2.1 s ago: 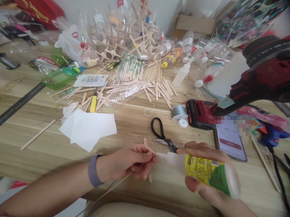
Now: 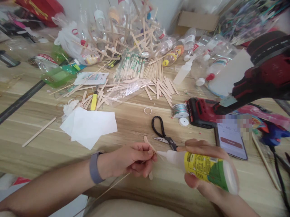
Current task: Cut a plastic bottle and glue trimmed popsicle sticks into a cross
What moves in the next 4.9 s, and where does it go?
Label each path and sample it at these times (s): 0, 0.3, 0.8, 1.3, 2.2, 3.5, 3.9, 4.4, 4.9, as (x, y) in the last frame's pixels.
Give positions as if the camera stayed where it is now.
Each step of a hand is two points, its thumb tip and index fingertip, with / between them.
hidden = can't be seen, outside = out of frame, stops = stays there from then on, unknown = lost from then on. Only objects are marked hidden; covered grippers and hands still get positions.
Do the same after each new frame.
glue bottle with yellow-green label: (203, 167) (202, 165) (203, 160) (201, 160) (206, 162) (205, 163) (205, 163) (205, 161) (204, 158)
right hand: (182, 181)/(186, 150) (183, 178)/(185, 149) (189, 169)/(189, 145) (185, 169)/(187, 147) (187, 170)/(189, 146) (190, 176)/(191, 149) (187, 173)/(190, 149) (186, 171)/(190, 146) (188, 166)/(190, 145)

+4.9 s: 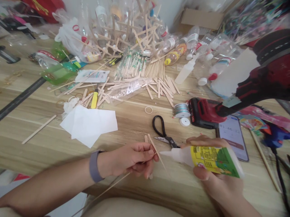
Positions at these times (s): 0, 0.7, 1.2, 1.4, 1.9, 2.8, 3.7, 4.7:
glue bottle with yellow-green label: (207, 159) (200, 151) (205, 150) (204, 150) (203, 151) (214, 154) (203, 153) (200, 148)
left hand: (160, 150)/(155, 161) (162, 153)/(154, 164) (162, 152)/(154, 163) (162, 153)/(155, 163) (161, 155)/(156, 162) (161, 158)/(154, 162) (162, 156)/(154, 162) (160, 154)/(155, 162)
right hand: (191, 167)/(192, 145) (193, 160)/(189, 142) (195, 159)/(190, 141) (196, 158)/(190, 141) (195, 160)/(189, 141) (203, 165)/(195, 140) (195, 165)/(188, 142) (194, 155)/(188, 139)

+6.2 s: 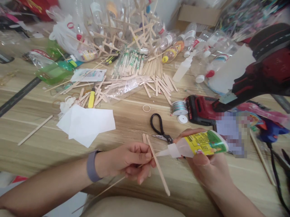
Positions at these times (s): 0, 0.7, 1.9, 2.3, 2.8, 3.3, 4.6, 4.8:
popsicle stick mounted on a thin skewer: (155, 156) (154, 158) (154, 160) (153, 159) (153, 163) (153, 163) (151, 161) (151, 158)
left hand: (157, 155)/(153, 168) (158, 158)/(152, 168) (158, 164)/(150, 165) (158, 163)/(147, 166) (157, 163)/(147, 161) (157, 163)/(148, 160) (156, 155)/(149, 167) (158, 159)/(151, 170)
right hand: (199, 155)/(185, 135) (197, 157)/(185, 135) (196, 156)/(185, 136) (199, 156)/(185, 136) (198, 155)/(186, 136) (200, 159)/(185, 136) (201, 164)/(185, 137) (195, 162)/(185, 137)

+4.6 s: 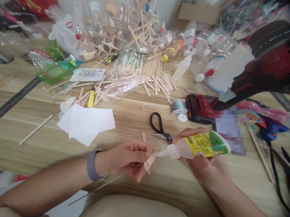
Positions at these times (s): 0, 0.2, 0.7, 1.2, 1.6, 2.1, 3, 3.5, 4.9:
popsicle stick mounted on a thin skewer: (151, 159) (150, 156) (153, 157) (153, 161) (150, 162) (152, 161) (153, 164) (153, 165) (155, 164)
left hand: (155, 153)/(149, 166) (157, 157)/(151, 168) (156, 154)/(151, 171) (156, 156)/(146, 172) (158, 159)/(148, 174) (155, 158)/(148, 171) (156, 165)/(145, 168) (157, 163)/(147, 168) (159, 163)/(148, 166)
right hand: (200, 161)/(185, 135) (194, 160)/(184, 135) (197, 157)/(183, 135) (202, 164)/(183, 136) (209, 168)/(183, 136) (210, 158)/(185, 134) (206, 162)/(182, 139) (215, 171)/(184, 138) (202, 166)/(183, 139)

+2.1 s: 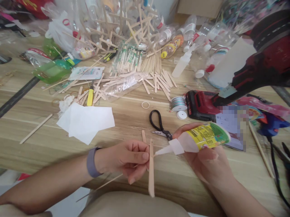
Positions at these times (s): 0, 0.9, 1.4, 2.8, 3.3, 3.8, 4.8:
glue bottle with yellow-green label: (198, 139) (194, 142) (198, 144) (197, 145) (198, 146) (199, 148) (201, 150)
left hand: (154, 155)/(147, 167) (155, 162)/(144, 165) (156, 160)/(146, 164) (158, 159)/(147, 163) (158, 160)/(147, 163) (159, 161)/(148, 164) (158, 158)/(148, 163)
right hand: (208, 153)/(184, 130) (205, 158)/(181, 135) (214, 166)/(183, 134) (200, 162)/(182, 135) (202, 167)/(183, 137) (204, 168)/(182, 139) (202, 171)/(184, 140)

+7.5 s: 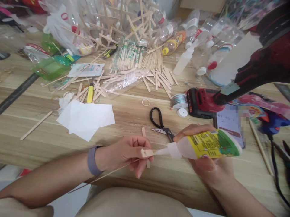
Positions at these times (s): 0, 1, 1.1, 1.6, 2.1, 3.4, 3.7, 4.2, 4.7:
popsicle stick mounted on a thin skewer: (149, 153) (152, 155) (152, 154) (153, 156) (154, 155) (153, 154) (153, 155) (153, 155) (154, 158)
left hand: (157, 152)/(148, 160) (155, 149)/(146, 159) (155, 148)/(147, 159) (157, 150)/(146, 156) (156, 151)/(147, 157) (156, 153)/(150, 167) (157, 154)/(149, 167) (157, 155)/(146, 167) (157, 157)/(148, 169)

